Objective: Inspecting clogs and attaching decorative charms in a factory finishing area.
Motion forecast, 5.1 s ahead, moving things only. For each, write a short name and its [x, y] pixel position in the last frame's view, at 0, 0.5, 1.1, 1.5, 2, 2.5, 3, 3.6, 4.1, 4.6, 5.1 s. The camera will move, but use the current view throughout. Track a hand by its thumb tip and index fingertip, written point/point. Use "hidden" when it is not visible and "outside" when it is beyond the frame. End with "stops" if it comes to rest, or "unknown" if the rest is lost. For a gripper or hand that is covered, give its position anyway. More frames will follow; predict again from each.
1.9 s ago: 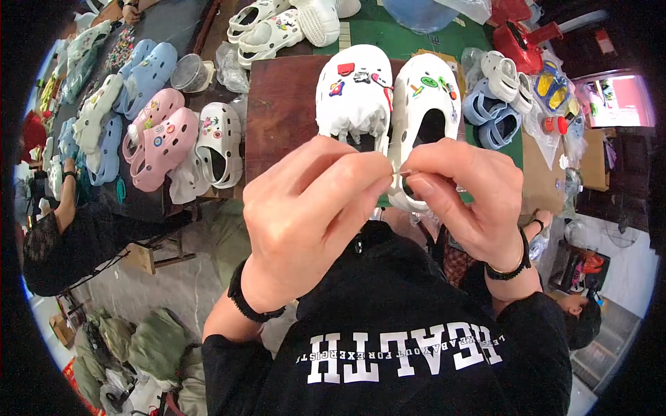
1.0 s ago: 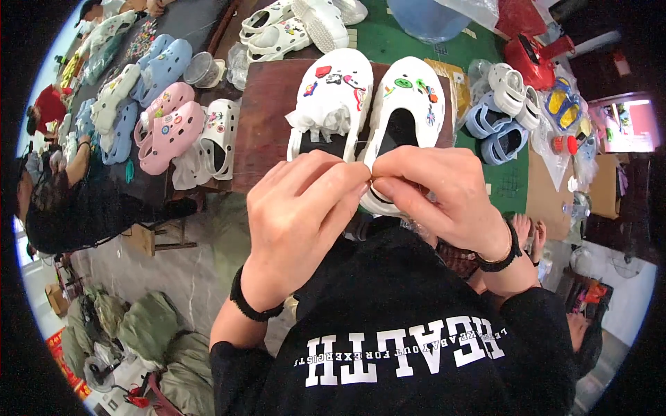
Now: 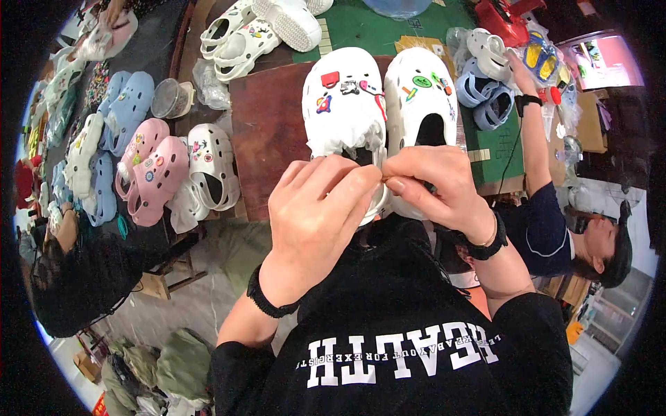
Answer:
pair of white clogs with red and green charms: [382, 114] [382, 114] [382, 114] [382, 114] [382, 114] [382, 114] [382, 114] [382, 114] [398, 116] [424, 118] [490, 113]
thin clear plastic tie: [383, 179] [377, 176] [378, 181] [384, 175] [392, 160] [396, 156] [399, 151] [400, 163] hidden hidden hidden
left hand: [368, 185]/[371, 175] [360, 181]/[362, 173] [363, 189]/[368, 180] [376, 185]/[383, 172] [383, 168]/[380, 165] [388, 158]/[386, 152] [396, 150]/[391, 145] [263, 188]/[259, 173] [320, 171]/[317, 166] [296, 155]/[303, 158] [307, 178]/[309, 174]
right hand: [387, 185]/[385, 173] [386, 180]/[380, 170] [386, 188]/[386, 178] [396, 184]/[399, 175] [411, 167]/[411, 155] [403, 159]/[405, 146] [415, 154]/[419, 143] [434, 163]/[434, 153] [402, 154]/[417, 140] [446, 145]/[454, 139] [504, 118]/[507, 117]

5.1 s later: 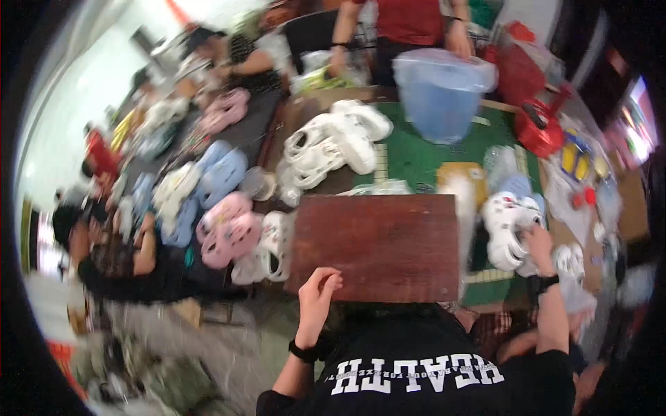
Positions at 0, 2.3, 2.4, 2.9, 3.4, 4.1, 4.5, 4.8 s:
pair of white clogs with red and green charms: [512, 229] [515, 176] stops
pair of pink clogs with charms: [229, 229] [306, 216] [349, 227] [383, 239] stops
left hand: [331, 276]/[334, 273] [261, 226]/[276, 216] [300, 232]/[324, 224] [325, 254]/[316, 232] [334, 263]/[323, 243] [331, 272]/[336, 252] [307, 303]/[305, 286] [308, 308]/[306, 293]
right hand: [523, 232]/[528, 230] [398, 258]/[412, 211] [393, 254]/[404, 208] [434, 249]/[435, 220] [451, 247]/[450, 226] [467, 242]/[467, 242] [464, 193]/[464, 194] [468, 185]/[467, 182]

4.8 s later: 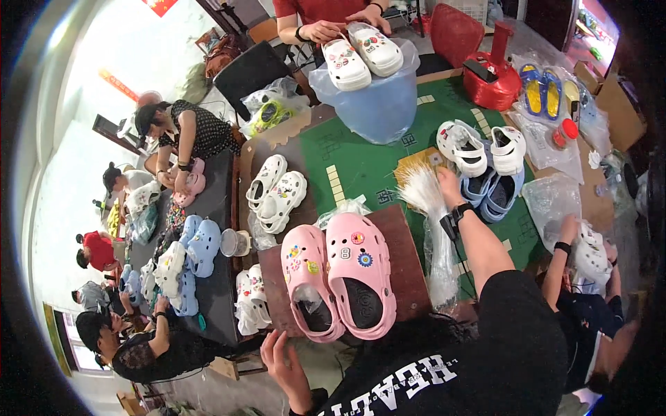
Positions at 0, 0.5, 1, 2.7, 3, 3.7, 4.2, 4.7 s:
thin clear plastic tie: hidden [434, 209] [352, 301] [332, 292] [331, 293] [332, 303] [328, 316] [323, 323]
left hand: [291, 348]/[285, 336] [334, 328]/[329, 319] [352, 321]/[338, 313] [340, 314]/[330, 307] [331, 315]/[329, 306] [306, 315]/[310, 309] [289, 319]/[288, 321] [308, 321]/[308, 304]
right hand: [437, 174]/[436, 171] [443, 195]/[437, 175] [363, 306]/[363, 299] [341, 285]/[331, 286] [340, 288]/[327, 284] [357, 303]/[345, 296] [384, 289]/[370, 286] [334, 327]/[329, 324]

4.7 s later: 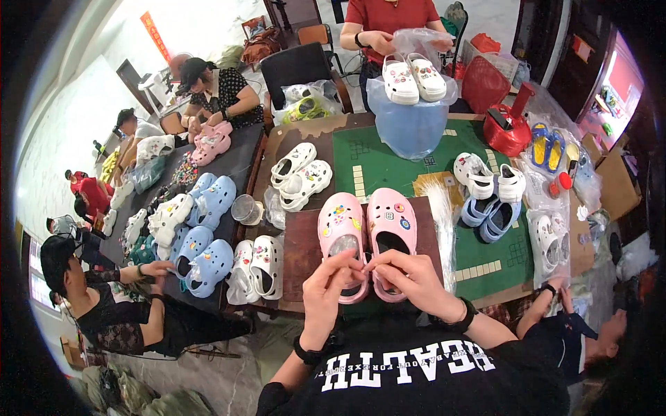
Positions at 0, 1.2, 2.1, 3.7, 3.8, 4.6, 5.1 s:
thin clear plastic tie: [365, 269] [372, 279] [375, 279] [382, 281] [378, 285] [379, 285] [382, 290]
left hand: [347, 270]/[351, 253] [366, 282]/[363, 278] [369, 284]/[366, 281] [377, 288]/[372, 285] [373, 292]/[368, 290] [371, 290]/[367, 284] [377, 295]/[374, 289]
right hand: [380, 269]/[373, 269] [382, 284]/[380, 279] [383, 285]/[379, 283] [391, 283]/[388, 276] [390, 284]/[386, 275] [385, 287]/[384, 280] [386, 293]/[388, 286]

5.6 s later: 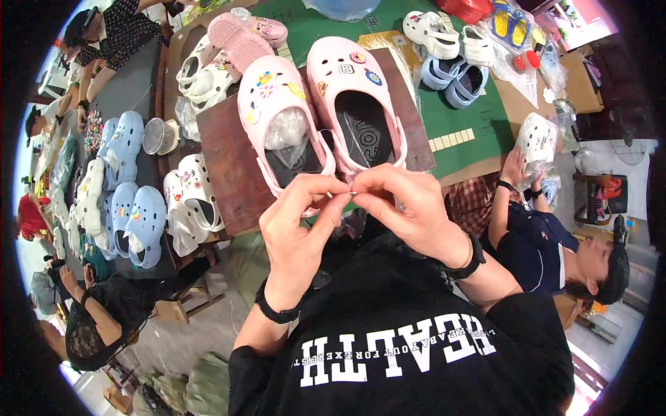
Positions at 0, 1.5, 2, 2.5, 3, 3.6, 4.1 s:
pair of pink clogs with charms: [318, 112] [318, 112] [318, 112] [321, 108] [416, 130] [506, 126] [501, 112]
thin clear plastic tie: [352, 191] [388, 155] [375, 156] hidden hidden hidden hidden
left hand: [344, 200]/[337, 191] [370, 164]/[369, 158] [365, 163]/[366, 163] [236, 156]/[237, 147] [234, 159]/[238, 152] [212, 211]/[213, 205] [198, 234]/[197, 234]
right hand: [360, 200]/[360, 187] [403, 155]/[399, 147] [385, 168]/[380, 156] [323, 155]/[322, 131] [469, 141]/[469, 123] [516, 124]/[517, 121] [475, 117]/[476, 112]

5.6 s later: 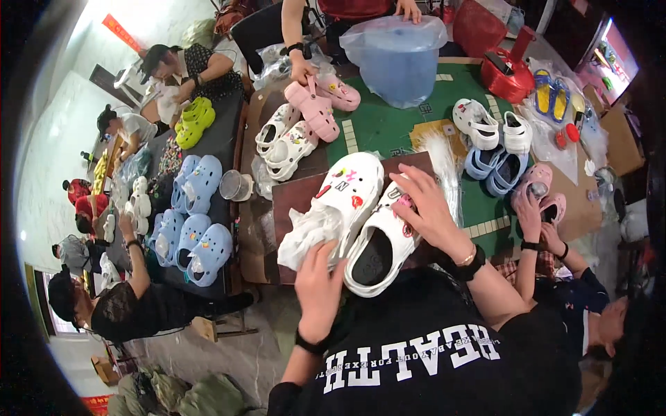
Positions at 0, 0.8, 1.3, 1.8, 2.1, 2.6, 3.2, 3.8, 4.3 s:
left hand: [343, 261]/[333, 246] [336, 257]/[327, 249] [328, 260]/[311, 256] [310, 249]/[307, 246] [290, 277]/[289, 271] [290, 332]/[290, 324] [283, 333]/[283, 329] [287, 330]/[288, 327] [288, 320]/[289, 317]
right hand: [396, 205]/[397, 173] [372, 192]/[366, 170] [399, 170]/[390, 163] [467, 196]/[466, 195] [451, 151]/[450, 151] [454, 144]/[456, 144] [471, 125]/[471, 128] [487, 88]/[483, 87] [493, 70]/[488, 69]

